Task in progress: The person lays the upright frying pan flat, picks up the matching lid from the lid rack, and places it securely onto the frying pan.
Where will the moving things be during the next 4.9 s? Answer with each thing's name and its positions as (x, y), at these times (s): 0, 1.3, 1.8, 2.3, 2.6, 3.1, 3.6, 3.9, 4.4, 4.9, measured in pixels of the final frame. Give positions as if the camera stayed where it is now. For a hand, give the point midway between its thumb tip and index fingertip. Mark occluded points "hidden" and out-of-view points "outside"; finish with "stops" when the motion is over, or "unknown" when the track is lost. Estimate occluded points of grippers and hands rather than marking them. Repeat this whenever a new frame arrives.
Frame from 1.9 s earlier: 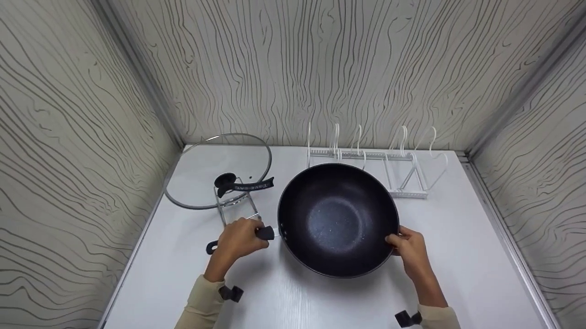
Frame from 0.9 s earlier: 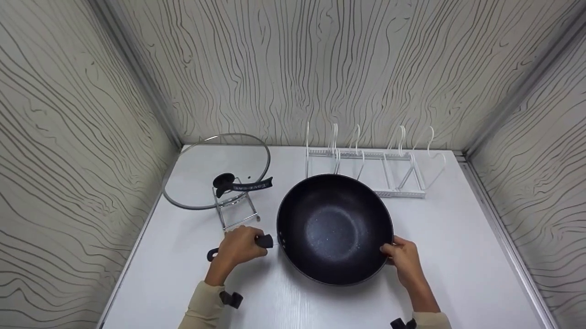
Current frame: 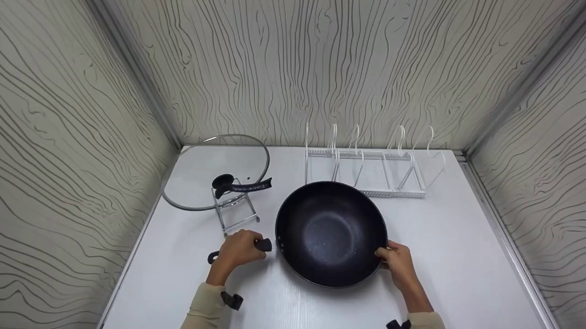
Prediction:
left hand: (269, 260) (271, 258) (271, 259) (272, 258) (272, 257) (267, 245) (259, 234) (252, 227) (237, 219) (226, 217)
right hand: (383, 254) (385, 252) (385, 250) (389, 241) (392, 238) (390, 232) (378, 224) (366, 220) (346, 216) (324, 214)

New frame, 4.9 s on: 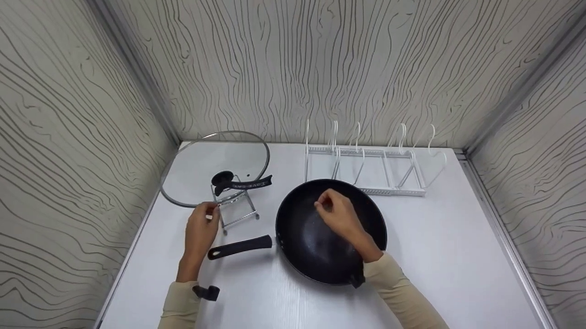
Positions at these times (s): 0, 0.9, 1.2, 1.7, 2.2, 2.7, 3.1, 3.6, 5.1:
right hand: (324, 212) (295, 204) (287, 199) (278, 195) (270, 193) (261, 193) (254, 196) (251, 196) (249, 196)

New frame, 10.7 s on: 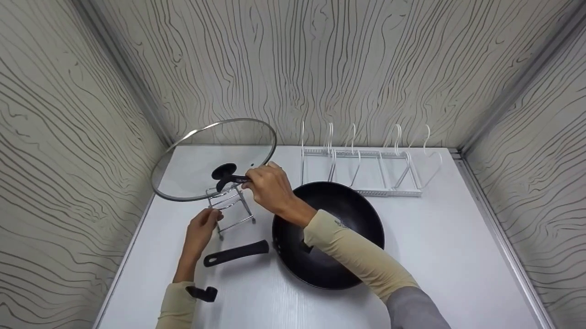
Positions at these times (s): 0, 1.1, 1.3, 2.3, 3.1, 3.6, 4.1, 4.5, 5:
glass lid with black handle: (214, 159) (217, 152) (219, 152) (234, 145) (247, 147) (260, 146) (268, 148) (272, 153) (279, 157)
left hand: (227, 218) (226, 218) (226, 219) (225, 218) (225, 218) (220, 216) (225, 215) (248, 232) (266, 256)
right hand: (252, 190) (256, 185) (258, 185) (270, 180) (278, 180) (287, 178) (293, 177) (296, 179) (302, 180)

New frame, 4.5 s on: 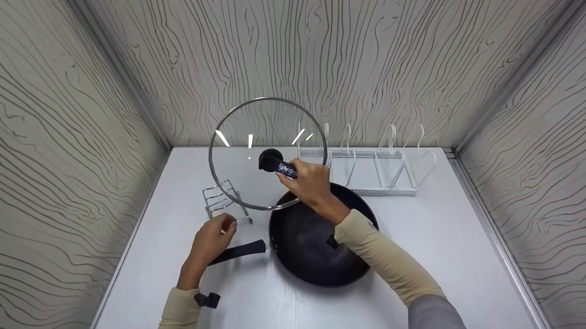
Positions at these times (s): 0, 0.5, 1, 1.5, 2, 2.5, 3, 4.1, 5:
glass lid with black handle: (268, 154) (275, 157) (281, 165) (282, 173) (285, 180) (291, 187) (297, 195) (309, 211) (316, 223)
left hand: (245, 232) (263, 255) (261, 263) stops
right hand: (292, 179) (298, 180) (304, 184) (306, 190) (310, 195) (316, 200) (321, 205) (334, 218) (338, 225)

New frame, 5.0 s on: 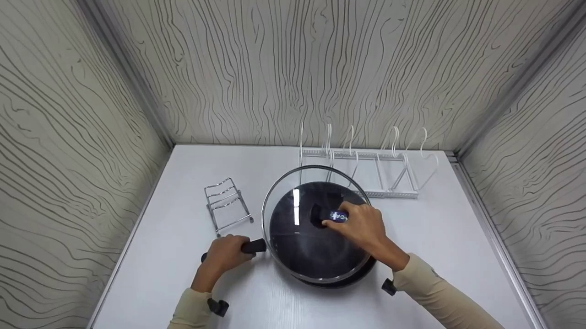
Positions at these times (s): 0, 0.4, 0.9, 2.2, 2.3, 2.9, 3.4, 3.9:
glass lid with black handle: (317, 224) (321, 226) (324, 230) stops

